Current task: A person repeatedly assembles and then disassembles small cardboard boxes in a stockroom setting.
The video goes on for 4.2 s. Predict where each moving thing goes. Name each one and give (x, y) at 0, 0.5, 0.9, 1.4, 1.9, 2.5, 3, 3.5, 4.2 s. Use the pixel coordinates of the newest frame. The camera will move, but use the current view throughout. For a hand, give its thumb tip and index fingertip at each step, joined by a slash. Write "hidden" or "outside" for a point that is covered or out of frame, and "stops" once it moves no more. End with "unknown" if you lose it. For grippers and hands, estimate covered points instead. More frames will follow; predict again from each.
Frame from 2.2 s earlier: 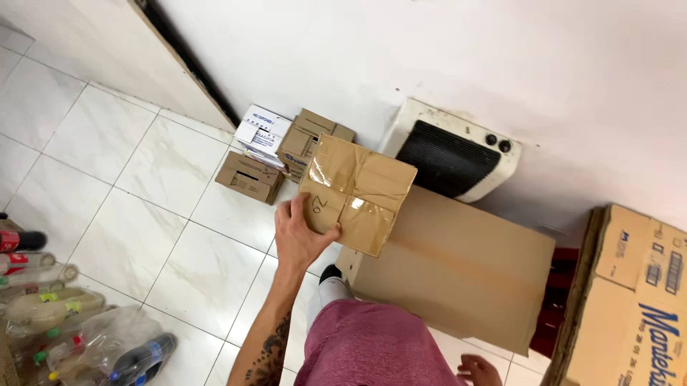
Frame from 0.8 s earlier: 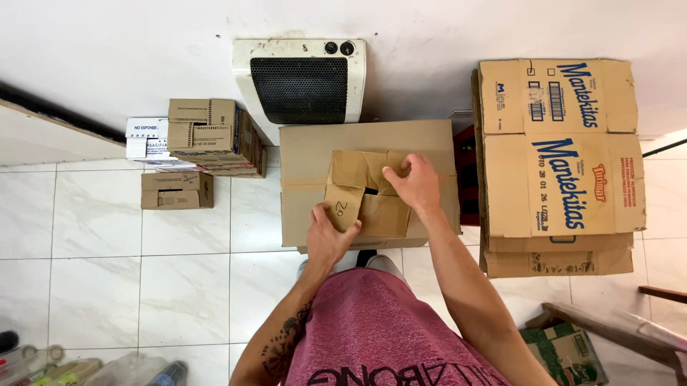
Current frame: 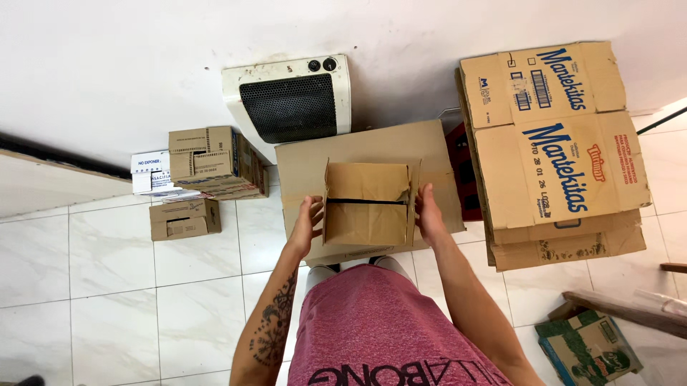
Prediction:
brown taped ZURU cardboard box: (367, 204) (372, 176) (373, 161) (369, 181) (366, 181) (367, 185) (358, 165) (374, 183) (389, 150)
left hand: (308, 196)/(323, 197) (300, 168)/(325, 163) (321, 170)/(320, 152) (387, 210)/(331, 156) (379, 213)/(336, 160) (323, 194)/(318, 215) (278, 180)/(288, 184) (333, 162)/(319, 149) (282, 135)/(283, 132)
right hand: (433, 182)/(419, 188) (453, 166)/(415, 173) (430, 167)/(429, 146) (374, 174)/(414, 162) (363, 168)/(408, 134) (392, 159)/(409, 158) (434, 220)/(415, 184) (409, 198)/(417, 182) (422, 219)/(437, 184)

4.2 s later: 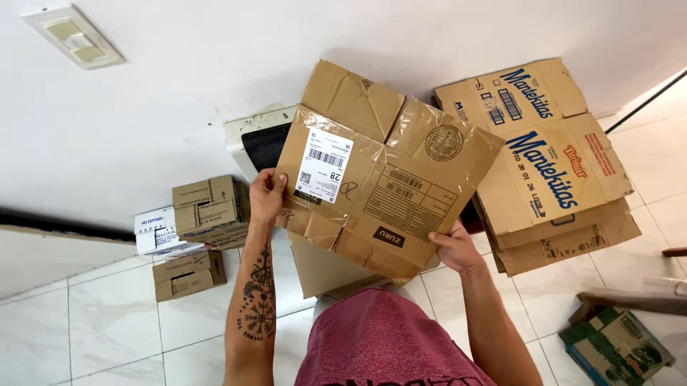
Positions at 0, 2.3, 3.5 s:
brown taped ZURU cardboard box: (384, 174) (522, 122) (522, 122)
left hand: (283, 174)/(284, 172) (350, 367)/(347, 349) outside
right hand: (426, 234)/(434, 199) (532, 195)/(531, 202) (349, 307)/(352, 315)

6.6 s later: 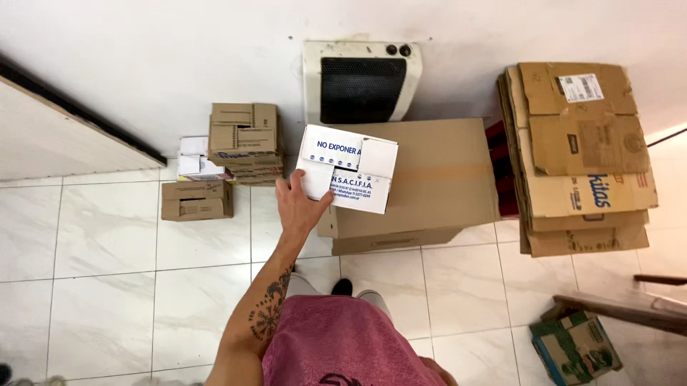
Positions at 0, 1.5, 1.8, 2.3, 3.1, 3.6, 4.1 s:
white Guaymallen box with blue print: (347, 168) (420, 178) (422, 178) (427, 178) (428, 161) (429, 166) (432, 165)
left hand: (332, 198)/(302, 177) (411, 202)/(384, 183) (407, 197)/(383, 181) (386, 179)/(377, 172) (396, 164)/(376, 156) (422, 186)/(385, 146) (415, 180)/(382, 145)

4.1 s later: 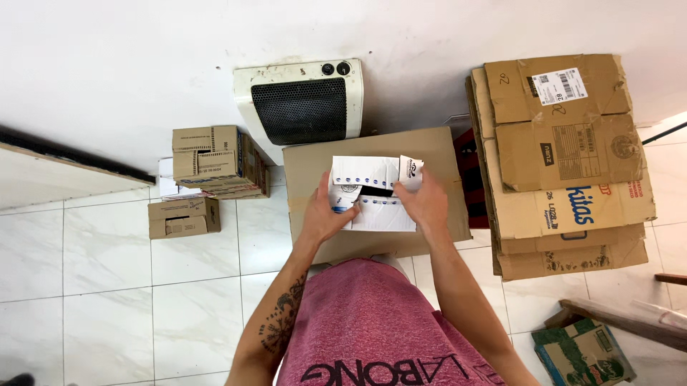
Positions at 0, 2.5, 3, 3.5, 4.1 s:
white Guaymallen box with blue print: (375, 193) (553, 127) stops
right hand: (396, 184)/(422, 169) (543, 183)/(568, 193) (480, 222)/(487, 217) (369, 284)/(370, 281) (315, 272)/(318, 279)

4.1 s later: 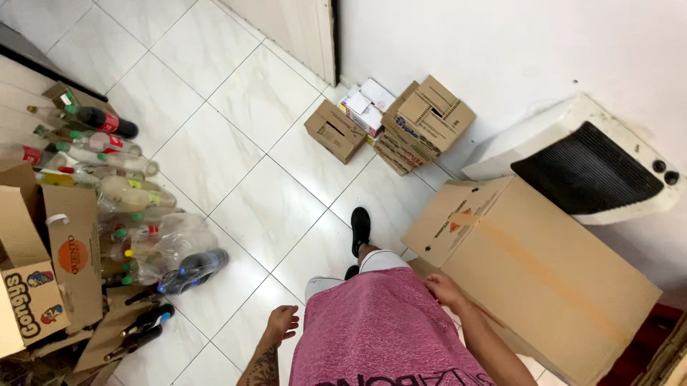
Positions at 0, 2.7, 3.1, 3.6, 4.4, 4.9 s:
brown Oreo cardboard box: (335, 131) (325, 147) (381, 160) (470, 216) (516, 262) (519, 267)
left hand: (297, 304)/(297, 309) (298, 135)/(278, 130) (343, 143)/(327, 127) (449, 211)/(430, 179) (525, 262)/(501, 226) (537, 265)/(521, 221)
right hand: (425, 280)/(422, 287) (394, 259)/(391, 267) (396, 279)/(391, 283) (378, 384)/(379, 372) (515, 364)/(511, 359) (596, 292)/(609, 309)

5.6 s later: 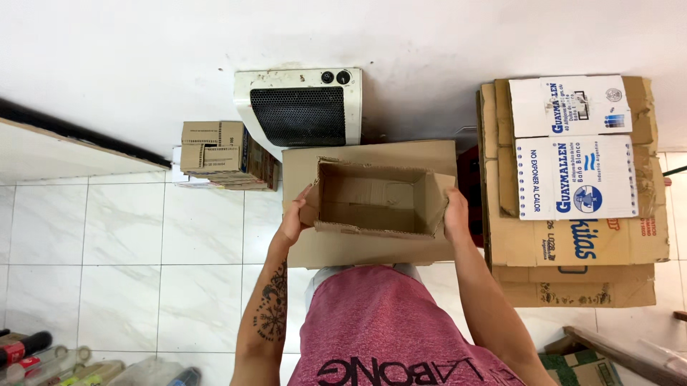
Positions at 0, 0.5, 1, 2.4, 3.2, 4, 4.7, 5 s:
brown Oreo cardboard box: (376, 199) (385, 202) (387, 185) (381, 191) (444, 187) (578, 182) (567, 165) (575, 166)
left hand: (305, 197)/(311, 184) (310, 176)/(320, 184) (308, 179)/(320, 175) (309, 193)/(304, 167) (373, 192)/(369, 174) unknown
right hand: (449, 189)/(439, 189) (460, 184)/(452, 192) (468, 183)/(454, 176) (488, 190)/(459, 185) (479, 241)/(500, 224) (607, 229)/(602, 230) (590, 245)/(588, 249) (495, 266)/(490, 265)

